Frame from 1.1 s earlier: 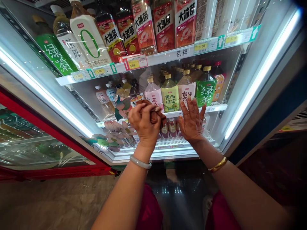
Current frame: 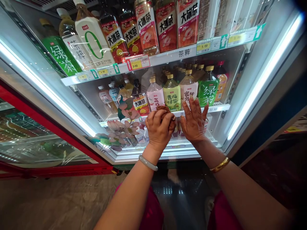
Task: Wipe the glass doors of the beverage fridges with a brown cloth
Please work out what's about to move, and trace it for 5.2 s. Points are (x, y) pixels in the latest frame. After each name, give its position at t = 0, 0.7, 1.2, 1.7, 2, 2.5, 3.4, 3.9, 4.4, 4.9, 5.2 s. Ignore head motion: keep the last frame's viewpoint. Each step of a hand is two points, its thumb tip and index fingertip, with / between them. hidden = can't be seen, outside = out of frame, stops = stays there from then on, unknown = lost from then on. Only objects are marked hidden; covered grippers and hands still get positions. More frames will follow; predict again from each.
brown cloth: (167, 118) (165, 117) (171, 116) (169, 116) (152, 112) (157, 115) (170, 116) (166, 118) (163, 116) (156, 114) (171, 116)
left hand: (172, 120)/(171, 115) (169, 118)/(170, 112) (177, 124)/(178, 118) (176, 123)/(176, 117) (156, 113)/(153, 104) (160, 115)/(158, 108) (177, 124)/(177, 118) (168, 119)/(168, 112) (166, 118)/(166, 111) (159, 114)/(158, 106) (178, 125)/(179, 118)

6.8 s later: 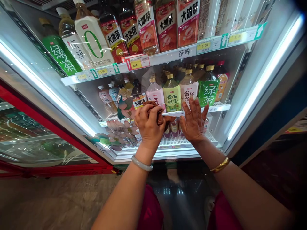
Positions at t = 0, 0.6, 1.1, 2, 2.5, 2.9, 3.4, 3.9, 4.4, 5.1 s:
brown cloth: (158, 115) (159, 115) (155, 113) (174, 119) (181, 111) (188, 108) (205, 112) (205, 113) (199, 119) (256, 72)
left hand: (160, 116)/(160, 108) (161, 115)/(161, 109) (158, 113)/(157, 106) (177, 123)/(179, 118) (184, 113)/(185, 106) (191, 111)/(193, 103) (206, 113)/(213, 107) (205, 113)/(213, 105) (201, 119)/(208, 116) (265, 48)/(258, 59)
right hand: (181, 117)/(184, 102) (181, 117)/(184, 102) (182, 117)/(185, 102) (182, 116)/(185, 102) (195, 107)/(195, 92) (215, 98)/(220, 78) (217, 97)/(218, 81) (217, 97)/(217, 80) (217, 98)/(225, 80) (252, 89)/(263, 70)

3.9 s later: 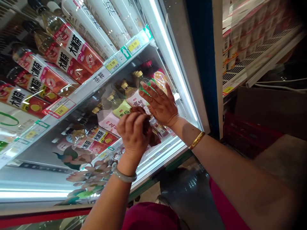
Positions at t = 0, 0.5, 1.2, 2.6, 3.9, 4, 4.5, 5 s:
brown cloth: (145, 125) (147, 131) (134, 88) outside outside (43, 6) outside hidden
left hand: (147, 124)/(146, 115) (149, 129)/(152, 124) (111, 76)/(135, 73) (63, 62)/outside (59, 60)/outside (62, 61)/outside (56, 63)/outside unknown
right hand: (149, 104)/(138, 92) (149, 105)/(138, 92) (139, 105)/(146, 79) outside (5, 2)/outside (61, 43)/(50, 38) outside unknown

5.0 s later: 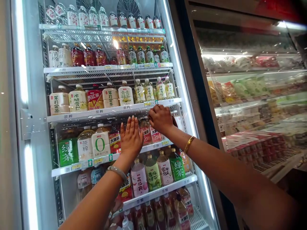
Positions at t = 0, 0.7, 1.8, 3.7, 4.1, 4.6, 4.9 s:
brown cloth: (161, 118) (151, 127) (142, 127) (146, 105) (155, 76) (149, 55) (145, 49)
left hand: (142, 132)/(136, 118) (135, 136)/(130, 122) (125, 135)/(122, 120) (133, 115)/(133, 101) (137, 76)/(134, 64) (128, 70)/(125, 56) (132, 65)/(129, 49)
right hand: (150, 119)/(150, 114) (138, 132)/(137, 129) (126, 130)/(126, 127) (139, 110)/(135, 107) (151, 82)/(149, 75) (146, 62)/(144, 55) (142, 55)/(139, 50)

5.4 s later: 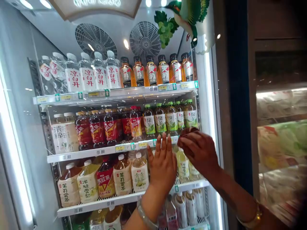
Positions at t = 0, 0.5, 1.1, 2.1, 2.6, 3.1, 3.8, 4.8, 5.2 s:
brown cloth: (189, 136) (188, 120) (194, 100) (147, 102) (127, 110) (103, 114) (106, 132) (87, 134) (86, 128)
left hand: (171, 153)/(170, 138) (173, 137)/(172, 120) (164, 126)/(163, 108) (125, 128)/(119, 110) (101, 128)/(94, 110) (87, 133)/(86, 116) (87, 137)/(81, 120) (80, 135)/(74, 119) (80, 136)/(75, 120)
right hand: (185, 145)/(181, 141) (183, 124)/(181, 117) (186, 108)/(186, 101) (138, 114)/(139, 106) (116, 124)/(116, 115) (104, 112)/(94, 99) (103, 150)/(89, 144) (79, 144)/(82, 139) (78, 142)/(80, 135)

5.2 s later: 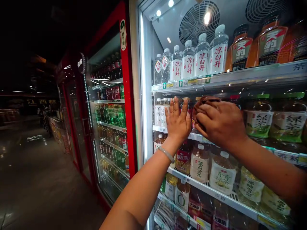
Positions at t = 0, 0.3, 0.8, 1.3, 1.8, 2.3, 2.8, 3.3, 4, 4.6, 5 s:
brown cloth: (203, 108) (188, 98) (154, 96) (144, 79) (166, 49) (184, 48) (190, 49) (225, 37) outside hidden hidden
left hand: (187, 114)/(186, 99) (177, 115)/(179, 101) (153, 108)/(152, 96) (146, 93)/(146, 81) (159, 59)/(157, 42) (166, 61)/(166, 43) (175, 58)/(175, 37) (213, 46)/(218, 17) (275, 23)/outside outside outside
right hand: (195, 119)/(196, 113) (178, 106)/(182, 102) (149, 104)/(151, 102) (142, 89)/(142, 85) (160, 52)/(166, 49) (178, 43)/(186, 36) (186, 42)/(194, 37) (223, 31)/(232, 25) outside unknown

